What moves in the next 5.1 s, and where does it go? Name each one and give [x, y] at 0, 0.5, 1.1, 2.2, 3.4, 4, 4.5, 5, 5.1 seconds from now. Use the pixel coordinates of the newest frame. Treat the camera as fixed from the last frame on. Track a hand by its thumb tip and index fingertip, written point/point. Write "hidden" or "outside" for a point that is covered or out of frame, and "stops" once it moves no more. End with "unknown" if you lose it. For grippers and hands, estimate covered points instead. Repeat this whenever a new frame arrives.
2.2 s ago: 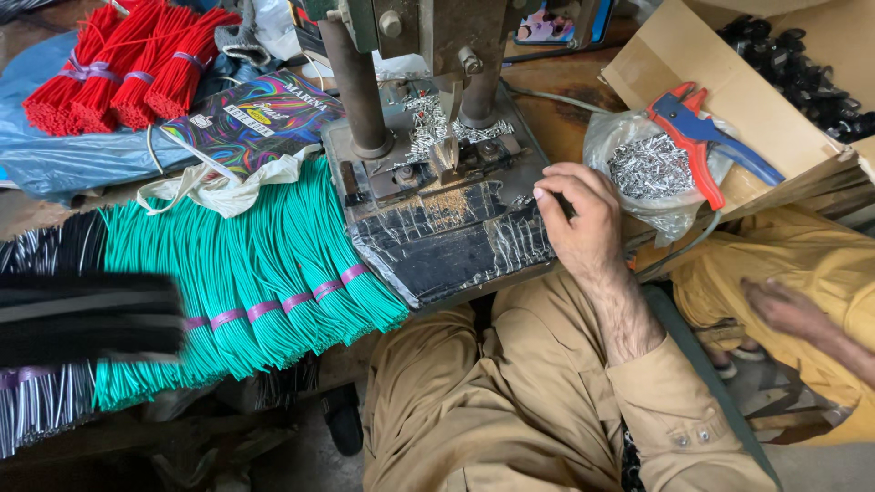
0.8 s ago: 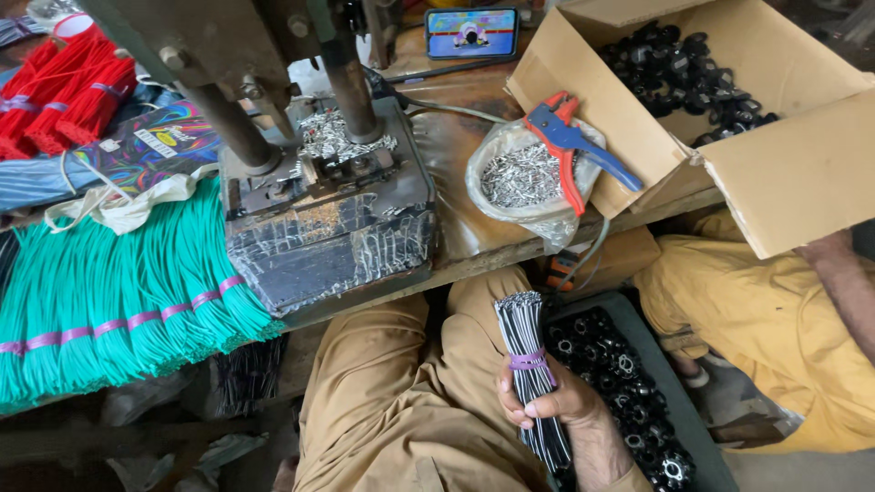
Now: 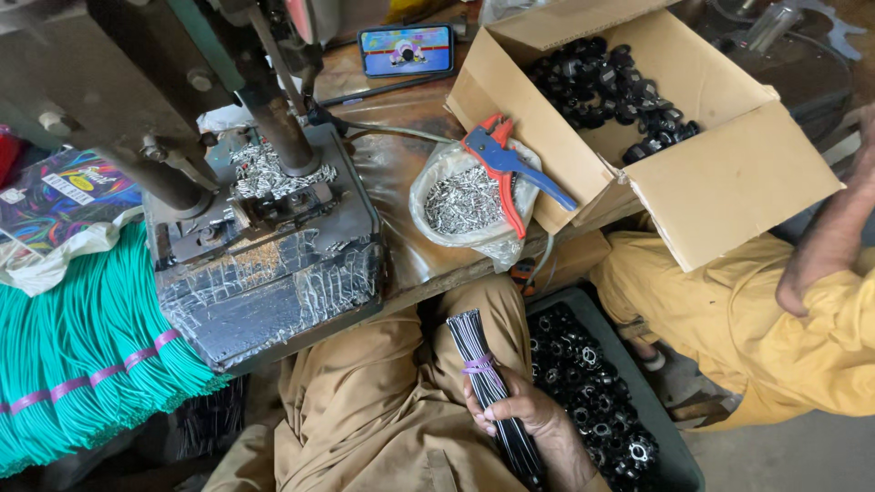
bundle of black wires with white stripes and purple tie: [495, 396] [478, 389] [322, 430] [318, 393] [444, 316] [361, 357] [381, 356] [401, 362] [389, 367]
left hand: [288, 376]/[299, 371] [183, 447]/[178, 447] [309, 450]/[332, 392] [321, 393]/[328, 367] [450, 311]/[439, 282] [366, 346]/[326, 317] [363, 395]/[375, 337] [394, 394]/[396, 349] [392, 396]/[391, 348]
right hand: [494, 416]/[470, 391] [475, 405]/[454, 386] [333, 476]/[313, 457] [312, 433]/[302, 404] [422, 349]/[427, 312] [340, 385]/[350, 347] [356, 388]/[369, 361] [373, 401]/[384, 381] [367, 400]/[378, 378]

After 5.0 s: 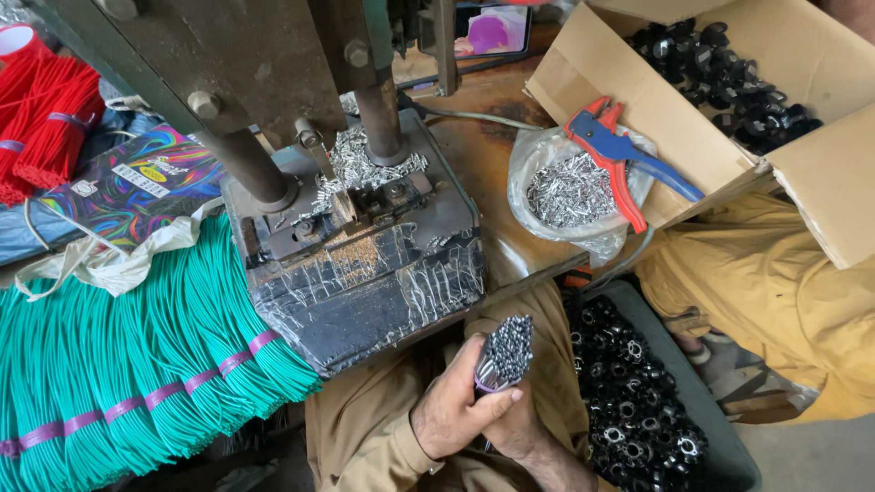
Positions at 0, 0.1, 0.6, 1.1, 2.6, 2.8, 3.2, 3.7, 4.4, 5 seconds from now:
bundle of black wires with white stripes and purple tie: [502, 362] [493, 368] [516, 345] [549, 320] [506, 410] [494, 390] [500, 356] [522, 362] [472, 355] [453, 353]
left hand: [516, 398]/[507, 350] [519, 400]/[506, 350] [538, 392]/[544, 332] [588, 330]/[582, 271] [526, 466]/[516, 429] [532, 412]/[525, 390] [533, 393]/[504, 326] [534, 402]/[519, 353] [513, 369]/[497, 343] [491, 354]/[484, 336]
right hand: [466, 401]/[473, 381] [462, 400]/[469, 378] [496, 412]/[467, 386] [542, 385]/[523, 379] [491, 464]/[474, 449] [486, 445]/[470, 437] [453, 396]/[458, 361] [468, 389]/[474, 357] [464, 390]/[465, 346] [444, 408]/[438, 376]

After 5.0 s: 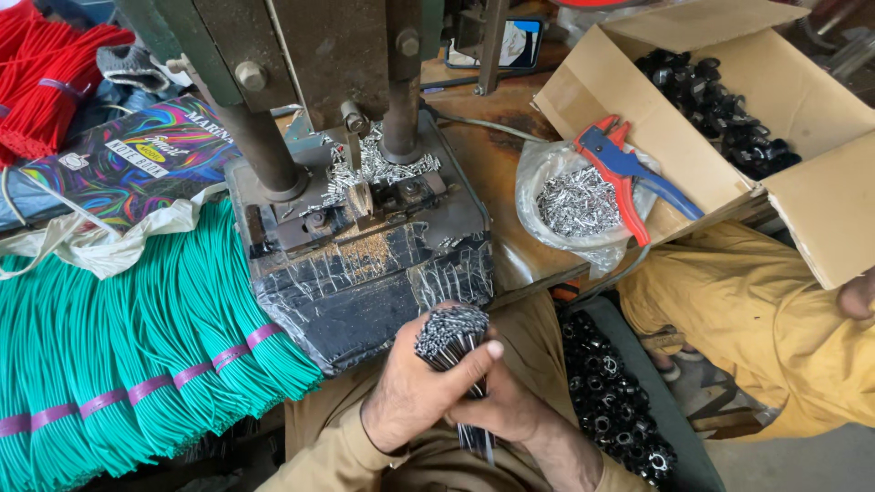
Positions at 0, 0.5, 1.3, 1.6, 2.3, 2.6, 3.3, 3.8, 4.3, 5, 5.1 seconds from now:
bundle of black wires with white stripes and purple tie: [458, 355] [434, 356] [415, 348] [416, 346] [447, 356] [446, 358] [432, 348] [426, 390] [451, 366] [307, 382] [274, 392]
red and blue wire stripper: [625, 168] [625, 168] [534, 269] [454, 297] [491, 256] [451, 310] [505, 252] [472, 322] [634, 162] [632, 169] [632, 169]
left hand: [502, 356]/[492, 339] [474, 359]/[468, 317] [461, 346]/[457, 301] [465, 350]/[466, 309] [482, 373]/[480, 352] [502, 387]/[506, 346] [485, 361]/[485, 331] [495, 376]/[502, 333] [501, 385]/[484, 366] [253, 331]/[246, 327] [179, 342]/[167, 335]
right hand: [444, 412]/[437, 379] [576, 249]/[584, 229] [547, 337]/[534, 252] [522, 323]/[497, 263] [512, 333]/[478, 294] [508, 341]/[470, 314] [526, 320]/[502, 295] [530, 339]/[506, 325] [623, 197]/[611, 174] [378, 431]/[376, 408] [366, 430]/[360, 389]

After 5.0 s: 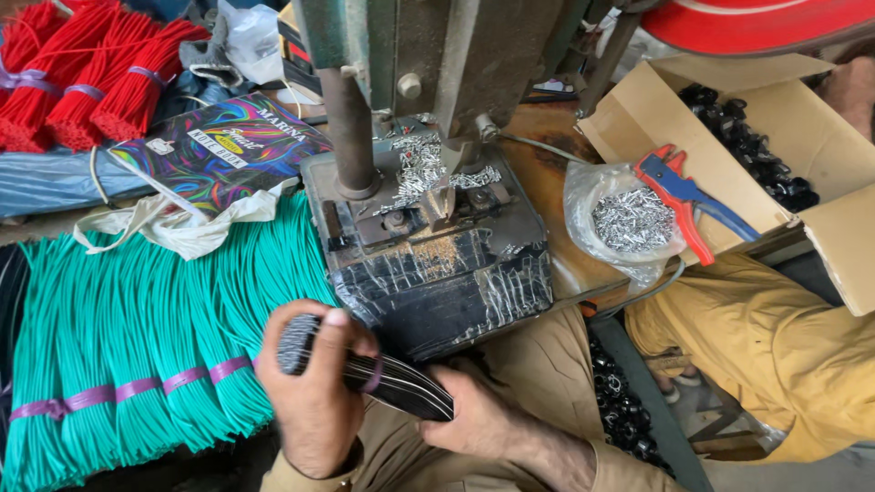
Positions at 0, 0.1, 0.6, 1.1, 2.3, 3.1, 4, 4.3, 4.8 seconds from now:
bundle of black wires with white stripes and purple tie: [369, 373] [340, 380] [315, 357] [324, 361] [378, 281] [413, 275] [343, 249] [347, 246] [357, 249]
left hand: [340, 319]/[330, 315] [272, 324]/[258, 317] [229, 379]/[137, 329] [407, 399]/[428, 363] [432, 300]/[433, 293] [438, 313]/[453, 281] [407, 221]/[401, 216] [409, 216]/[403, 218] [417, 218]/[417, 224]
right hand: [422, 427]/[420, 405] [414, 425]/[409, 384] [393, 415]/[365, 408] [460, 452]/[419, 400] [423, 283]/[461, 217] [421, 299]/[446, 234] [616, 246]/[631, 214] [614, 238]/[613, 216] [645, 212]/[639, 205]

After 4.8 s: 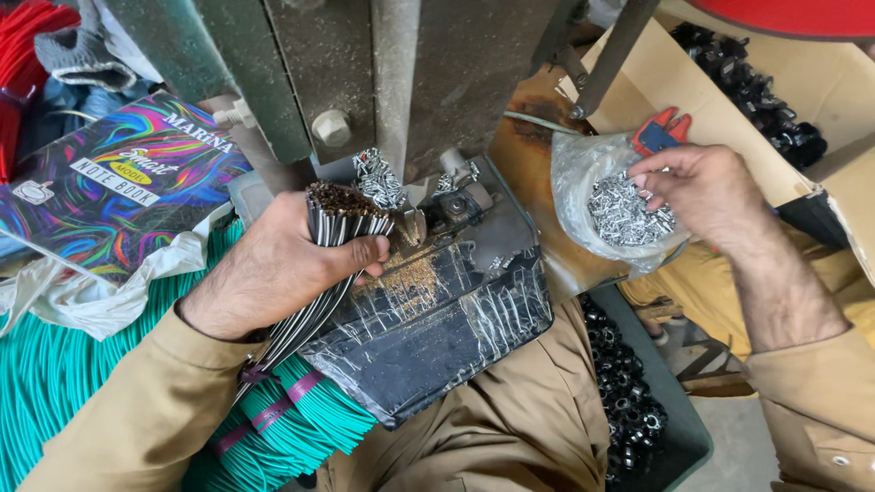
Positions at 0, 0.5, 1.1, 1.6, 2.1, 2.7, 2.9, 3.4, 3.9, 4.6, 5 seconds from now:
bundle of black wires with white stripes and purple tie: [314, 294] [314, 288] [324, 274] [335, 263] [342, 261] [336, 261] stops
pinch of small silver metal terminals: [641, 187] [485, 273] [463, 263] stops
left hand: [385, 244]/[385, 249] [379, 242]/[379, 238] [388, 237]/[393, 232] [393, 226]/[396, 205] [393, 229]/[395, 217] [394, 229]/[399, 219] [392, 231]/[404, 218] [393, 231]/[398, 215] [393, 230]/[395, 222] [394, 227]/[394, 206] [392, 228]/[394, 215]
right hand: [645, 181]/[638, 174] [504, 275]/[491, 267] [507, 267]/[504, 260] [459, 210]/[451, 208] [445, 212]/[440, 203] [466, 234]/[457, 222] [506, 245]/[492, 229] [514, 255]/[510, 241] [480, 203]/[470, 197] [447, 216]/[457, 219] [472, 260]/[465, 244]

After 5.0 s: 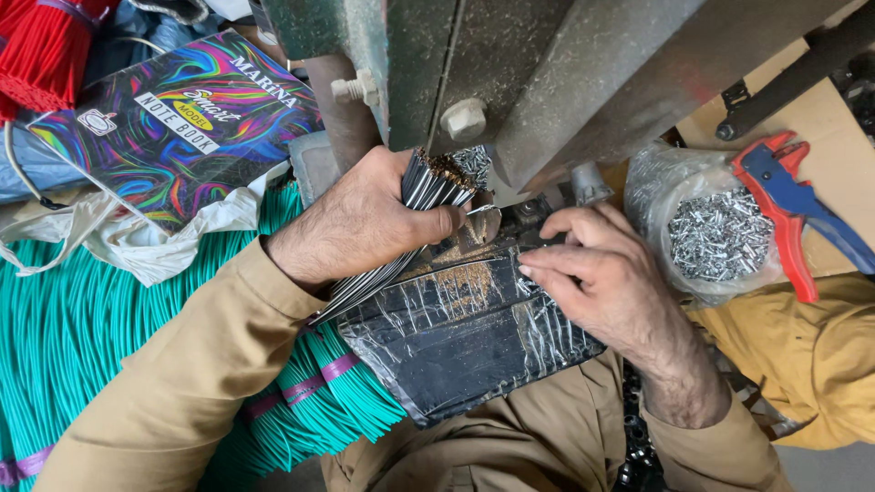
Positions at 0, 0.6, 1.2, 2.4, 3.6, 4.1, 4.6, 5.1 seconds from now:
right hand: [531, 268]/[527, 249] [519, 211]/[519, 207] [514, 205]/[512, 203] [513, 219]/[507, 207] [515, 210]/[513, 204] [511, 209]/[510, 209] [544, 275]/[537, 260] [525, 212]/[519, 205]

